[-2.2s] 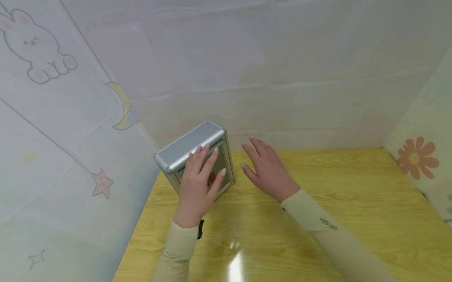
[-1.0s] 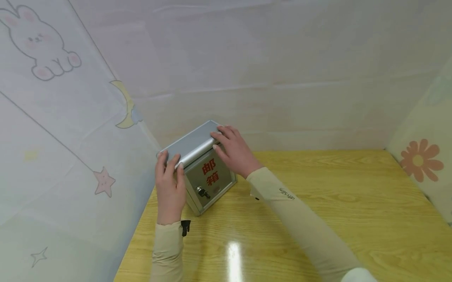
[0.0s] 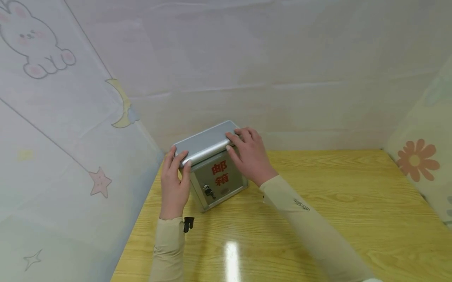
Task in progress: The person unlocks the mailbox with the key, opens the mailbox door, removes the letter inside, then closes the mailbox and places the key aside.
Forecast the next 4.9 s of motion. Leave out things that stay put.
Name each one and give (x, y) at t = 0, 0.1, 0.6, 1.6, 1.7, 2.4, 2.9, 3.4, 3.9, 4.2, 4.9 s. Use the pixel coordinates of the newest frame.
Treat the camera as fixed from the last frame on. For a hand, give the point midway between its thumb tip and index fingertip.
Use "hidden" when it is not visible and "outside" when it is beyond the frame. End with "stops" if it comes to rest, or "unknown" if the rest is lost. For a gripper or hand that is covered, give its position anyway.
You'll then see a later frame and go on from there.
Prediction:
silver metal mailbox: (213, 164) (216, 164) (228, 164) (256, 163) (258, 163) (272, 161) (275, 161) stops
small black-headed keys: (209, 191) (209, 191) (209, 191) (209, 191) (209, 191) (209, 191) (209, 191) (209, 191) (209, 191) (209, 191) (251, 183)
left hand: (193, 158) (196, 157) (209, 155) unknown
right hand: (231, 140) (234, 141) (251, 142) (282, 143) (285, 144) (301, 142) (304, 142) (303, 144) (288, 158) (269, 175) (258, 186)

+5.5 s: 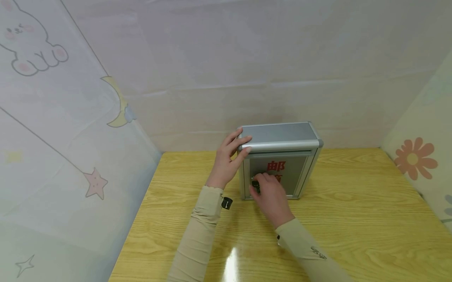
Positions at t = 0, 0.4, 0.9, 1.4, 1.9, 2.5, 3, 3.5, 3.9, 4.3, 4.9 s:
small black-headed keys: (256, 185) (256, 185) (256, 183) (256, 181) (257, 185) (262, 196) (271, 206) (274, 208) stops
right hand: (257, 185) (257, 185) (259, 183) (260, 184) (261, 188) (266, 200) (274, 209) (276, 209) (284, 201) (278, 176) (282, 182)

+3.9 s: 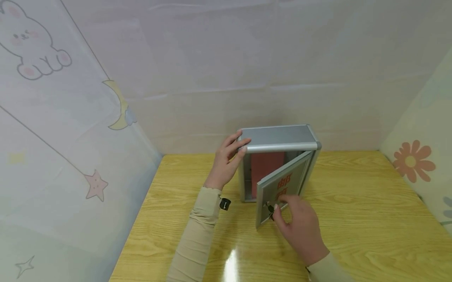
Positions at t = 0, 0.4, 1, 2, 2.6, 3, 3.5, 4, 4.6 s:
right hand: (283, 202) (276, 177) (281, 183) (347, 194) (372, 186) (373, 183) (365, 182) (311, 187) (286, 181)

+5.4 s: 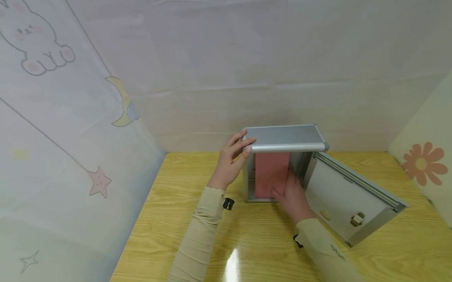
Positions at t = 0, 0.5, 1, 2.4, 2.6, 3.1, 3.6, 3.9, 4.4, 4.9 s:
pink envelope: (271, 175) (270, 175) (266, 176) (282, 193) (283, 201) (278, 216) (286, 229) (285, 232) stops
right hand: (287, 178) (287, 174) (284, 178) (307, 200) (304, 209) (293, 221) (285, 236) (281, 242) (282, 249) (281, 249)

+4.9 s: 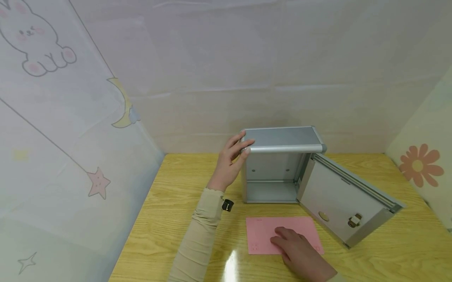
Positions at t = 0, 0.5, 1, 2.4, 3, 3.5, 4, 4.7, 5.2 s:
right hand: (279, 250) (278, 245) (279, 244) (332, 186) (346, 184) (334, 193) (319, 194) (293, 185) (283, 173)

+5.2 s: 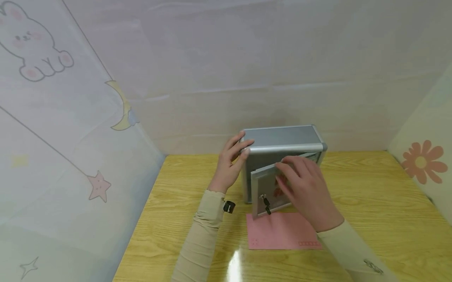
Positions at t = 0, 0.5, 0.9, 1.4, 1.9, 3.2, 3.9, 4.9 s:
small black-headed keys: (266, 204) (266, 204) (266, 204) (266, 204) (261, 191) stops
right hand: (283, 173) (280, 164) (280, 164) (272, 187) (264, 193) (263, 193) (261, 189) (262, 190)

